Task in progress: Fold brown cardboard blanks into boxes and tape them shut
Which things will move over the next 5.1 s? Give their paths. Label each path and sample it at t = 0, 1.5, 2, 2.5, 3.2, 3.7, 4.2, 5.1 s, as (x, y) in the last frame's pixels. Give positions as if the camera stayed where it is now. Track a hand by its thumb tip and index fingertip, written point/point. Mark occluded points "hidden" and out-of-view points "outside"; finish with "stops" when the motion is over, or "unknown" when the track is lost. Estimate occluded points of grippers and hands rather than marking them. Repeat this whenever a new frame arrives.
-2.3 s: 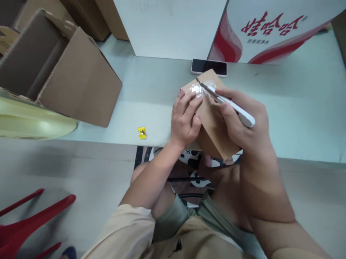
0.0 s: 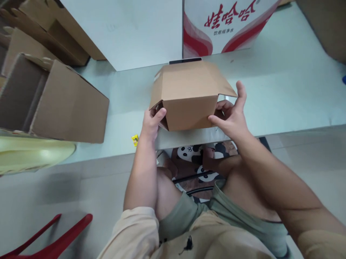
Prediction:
small brown cardboard box: (190, 95) (190, 111) (198, 128) (181, 101) (222, 85) outside hidden hidden
small brown cardboard box: (57, 102) (57, 102) (57, 102) (57, 102) (57, 102) (57, 102) (57, 102) (6, 116)
right hand: (207, 117)/(233, 82) (240, 117)/(238, 101) (222, 108)/(225, 107) (244, 89)/(227, 101) (269, 96)/(268, 102) outside (242, 96)/(241, 94) (53, 127)/(61, 125)

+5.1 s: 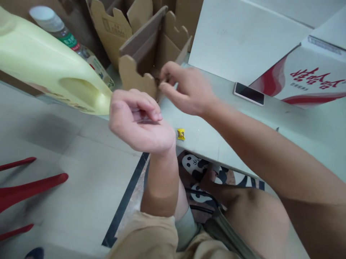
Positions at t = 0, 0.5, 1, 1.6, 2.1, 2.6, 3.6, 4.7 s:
small brown cardboard box: (154, 54) (259, 94) (287, 135) (300, 145) (269, 141) (270, 141) (278, 118) (300, 138)
left hand: (93, 105)/(151, 117) (177, 81)/(195, 100) (258, 101)/(238, 97) (252, 106)/(247, 94) (251, 117)/(244, 110) (249, 118)/(246, 114) (220, 96)/(228, 93) (271, 124)/(267, 109)
right hand: (162, 84)/(160, 85) (317, 139)/(298, 120) (298, 159)/(295, 140) (304, 164)/(295, 146) (288, 160)/(274, 153) (284, 158)/(271, 153) (319, 155)/(283, 132) (294, 160)/(281, 147)

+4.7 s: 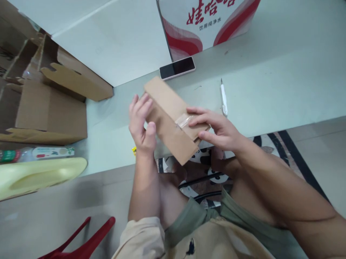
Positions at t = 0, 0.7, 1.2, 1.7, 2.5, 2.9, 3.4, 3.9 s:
white utility knife: (223, 99) (218, 100) (218, 147) (215, 141) (252, 104) (223, 101) stops
small brown cardboard box: (174, 121) (172, 124) (175, 119) (176, 118) (175, 118) (173, 119) (154, 123) (179, 105)
left hand: (153, 121)/(154, 102) (153, 122)/(164, 110) (159, 120)/(167, 108) (159, 123)/(168, 110) (156, 124)/(160, 120) (156, 124)/(159, 120) unknown
right hand: (196, 137)/(187, 128) (218, 106)/(217, 104) (220, 153)/(211, 158) (215, 142)/(207, 152) (245, 134)/(231, 126) (213, 114)/(215, 106) (197, 121)/(192, 125) (202, 132)/(207, 90)

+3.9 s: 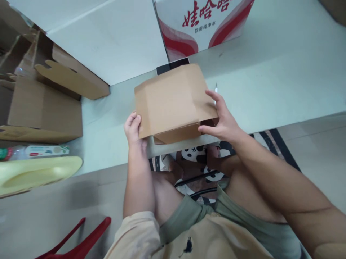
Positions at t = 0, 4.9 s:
small brown cardboard box: (174, 104) (189, 131)
left hand: (141, 114)/(140, 115) (145, 110)/(159, 115)
right hand: (196, 130)/(200, 90) (210, 103)/(213, 107)

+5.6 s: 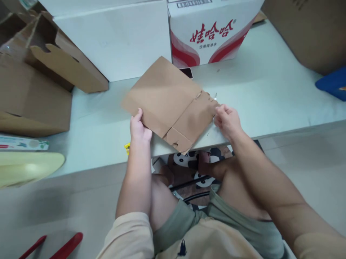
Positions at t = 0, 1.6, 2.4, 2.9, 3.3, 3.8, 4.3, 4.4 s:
small brown cardboard box: (68, 59) (68, 59) (68, 59) (68, 59) (68, 59) (68, 59) (68, 59) (60, 75)
left hand: (140, 107)/(138, 107) (164, 106)/(168, 107) (174, 105)/(179, 108) (174, 110)/(181, 112) (163, 107)/(171, 110) (130, 111)/(124, 129) (103, 113)/(106, 132) (101, 113)/(107, 131)
right hand: (215, 107)/(221, 114) (242, 98)/(243, 94) (239, 124)/(237, 114) (238, 125)/(236, 114) (236, 127)/(237, 116) (206, 115)/(204, 110) (60, 76)/(70, 75) (67, 77)/(71, 77)

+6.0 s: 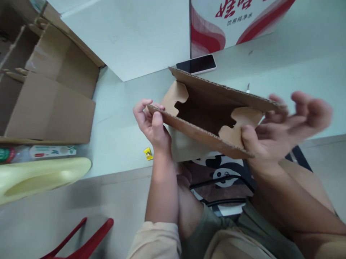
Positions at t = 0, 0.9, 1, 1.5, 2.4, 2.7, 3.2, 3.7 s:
white utility knife: (248, 89) (248, 89) (248, 89) (248, 89) (249, 101) (289, 85) (331, 169) hidden
small brown cardboard box: (208, 115) (195, 81) (194, 79) (213, 98) (201, 106) stops
left hand: (155, 112)/(151, 101) (141, 103)/(149, 102) (144, 102)/(154, 104) (190, 120)/(190, 116) (189, 110)/(190, 97) (185, 107)/(186, 101) (189, 109)/(188, 100) (192, 112)/(190, 100)

